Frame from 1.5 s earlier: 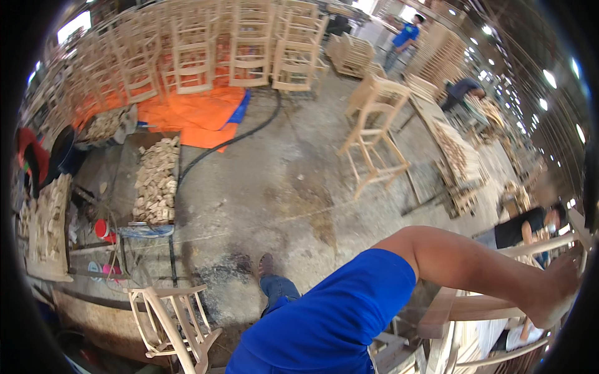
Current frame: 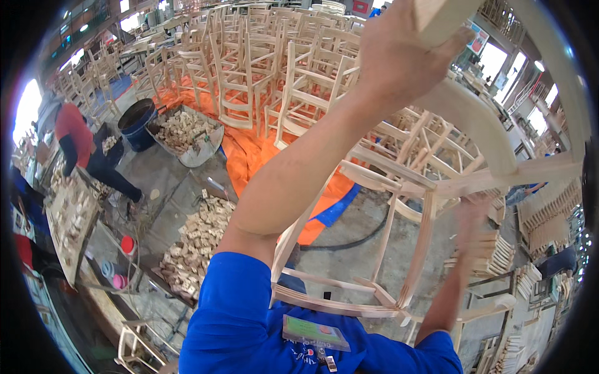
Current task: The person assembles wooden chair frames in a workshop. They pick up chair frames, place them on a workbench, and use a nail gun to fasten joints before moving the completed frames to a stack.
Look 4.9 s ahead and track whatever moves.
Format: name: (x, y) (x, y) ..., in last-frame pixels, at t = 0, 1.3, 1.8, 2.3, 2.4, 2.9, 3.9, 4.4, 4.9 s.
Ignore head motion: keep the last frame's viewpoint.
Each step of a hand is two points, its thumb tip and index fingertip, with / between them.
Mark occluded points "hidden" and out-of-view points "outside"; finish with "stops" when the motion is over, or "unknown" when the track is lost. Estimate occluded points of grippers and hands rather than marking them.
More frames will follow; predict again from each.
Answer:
wooden chair frame: (412, 196) (345, 129) (345, 129) hidden hidden hidden hidden hidden hidden
wooden chair frame: (463, 327) (463, 327) (463, 327) (463, 327) (463, 327) (464, 334) outside hidden hidden
left hand: (471, 39)/(428, 25) (360, 113)/(358, 110) (407, 254)/(408, 255) (472, 321)/(476, 306) (477, 324)/(482, 309) (483, 327)/(484, 324) unknown
right hand: (483, 199)/(479, 186) (365, 274)/(367, 280) (336, 337)/(327, 339) outside (299, 365)/(295, 359) (359, 343)/(352, 339) outside unknown

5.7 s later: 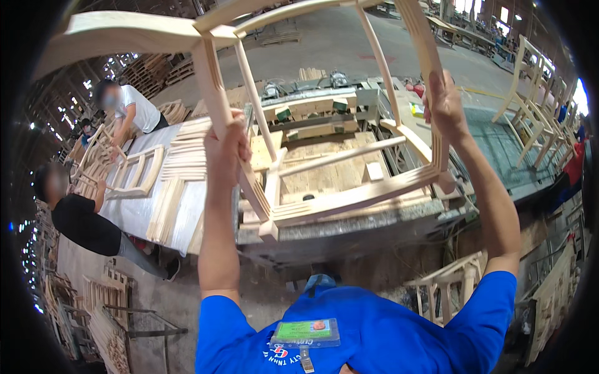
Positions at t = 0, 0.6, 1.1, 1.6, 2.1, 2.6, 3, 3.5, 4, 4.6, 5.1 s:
wooden chair frame: (328, 117) (323, 95) (330, 100) (325, 122) (320, 135) (318, 140) (317, 142) (316, 142) (318, 144) (315, 136) (318, 142)
left hand: (242, 120)/(242, 116) (285, 111)/(284, 113) (296, 113)/(296, 114) (296, 131)/(296, 135) (292, 147)/(284, 142) (281, 158)/(276, 142) (279, 162)/(273, 145) (280, 165)/(273, 147) (279, 162)/(273, 145) (279, 158)/(269, 145) (279, 157)/(270, 143)
right hand: (431, 75)/(424, 78) (379, 96)/(382, 94) (379, 103)/(382, 103) (366, 122)/(369, 123) (356, 136)/(359, 137) (357, 147)/(361, 145) (356, 151)/(360, 150) (380, 140)/(375, 152) (372, 142)/(369, 156) (368, 148)/(373, 147) (444, 177)/(450, 185)

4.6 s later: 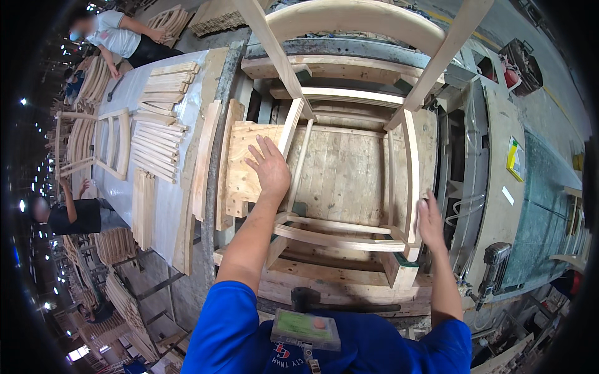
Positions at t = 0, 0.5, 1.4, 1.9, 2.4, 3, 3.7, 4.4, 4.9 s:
black rubber mallet: (332, 304) (332, 304) (332, 304) (332, 304) (332, 304) (448, 362) (337, 316) (349, 298) (349, 298)
pneumatic nail gun: (494, 264) (494, 264) (494, 264) (494, 264) (494, 264) (494, 264) (494, 264) (495, 262) (420, 236)
left hand: (280, 161)/(265, 137) (281, 158)/(267, 134) (281, 159)/(269, 136) (281, 159)/(268, 135) (333, 215)/(326, 209) (331, 215)/(324, 209) (324, 212)/(320, 207) (356, 229)/(355, 221) (435, 257)/(441, 261)
right hand: (426, 204)/(433, 192) (478, 293)/(475, 302) (474, 294)/(475, 300) (377, 305)/(381, 293) (353, 313)/(355, 314) (459, 352)/(447, 341) (339, 313)/(348, 307) (499, 261)/(506, 257) (419, 223)/(421, 239)

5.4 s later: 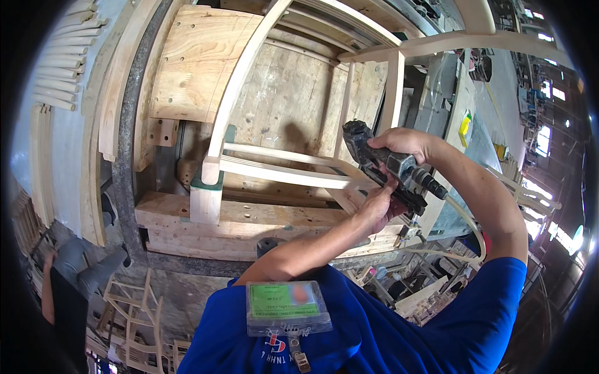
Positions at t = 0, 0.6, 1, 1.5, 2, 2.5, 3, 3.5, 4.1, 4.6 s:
pneumatic nail gun: (379, 164) (383, 150) (377, 73) (377, 66) (374, 72) (326, 25) (333, 26) (310, 135) (277, 152) (296, 122)
left hand: (394, 176)/(404, 183) (383, 157)/(398, 169) (336, 59)/(350, 62) (340, 43)/(346, 53) (339, 57)/(350, 66) (285, 37)/(303, 33) (285, 32)/(306, 31) (292, 147)/(301, 147) (259, 167)/(265, 168) (295, 122)/(287, 136)
right hand: (369, 142)/(373, 161) (376, 141)/(379, 153) (358, 90)/(366, 74) (353, 77)/(362, 67) (368, 96)/(368, 81) (332, 52)/(310, 37) (335, 54)/(322, 37) (334, 100)/(313, 110) (291, 119)/(272, 129) (290, 104)/(291, 119)

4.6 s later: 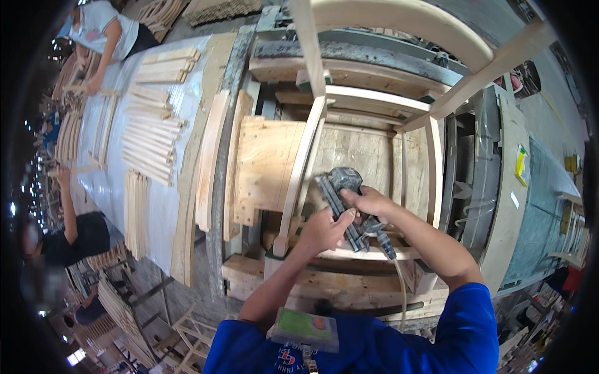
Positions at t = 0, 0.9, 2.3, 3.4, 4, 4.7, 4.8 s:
pneumatic nail gun: (351, 206) (338, 155) (368, 172) (374, 183) (384, 194) (379, 193) (389, 200)
left hand: (344, 209)/(340, 220) (313, 137)/(301, 124) (311, 138)/(298, 122) (313, 137)/(302, 122) (314, 136)/(304, 122) (306, 141)/(295, 121) (305, 138)/(293, 114)
right hand: (345, 190)/(350, 201) (333, 143)/(329, 154) (365, 161)/(356, 173) (368, 179)/(371, 174) (375, 212)/(372, 206) (382, 201)/(378, 188) (400, 205)/(400, 189)

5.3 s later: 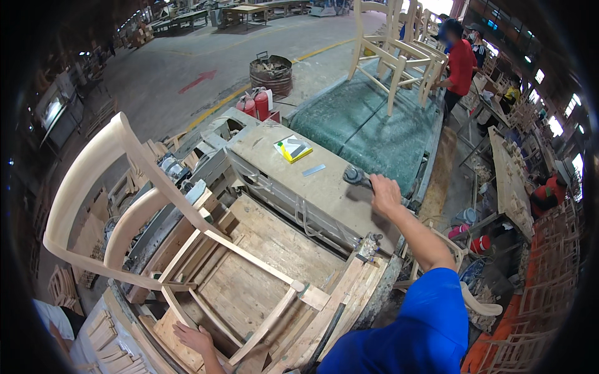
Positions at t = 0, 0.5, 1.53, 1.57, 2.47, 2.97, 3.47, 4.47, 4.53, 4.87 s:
wooden chair frame: (201, 266) (202, 285) (194, 266) (192, 268) hidden hidden hidden hidden hidden hidden
pneumatic nail gun: (367, 182) (370, 208) (370, 208) (370, 208) hidden hidden hidden hidden hidden hidden
left hand: (199, 328)/(174, 321) (197, 332)/(173, 325) (188, 320)/(177, 314) (187, 320)/(176, 315) unknown
right hand: (375, 192)/(372, 182) (375, 225)/(373, 220) (264, 248)/(269, 246) (266, 246)/(272, 245) outside unknown

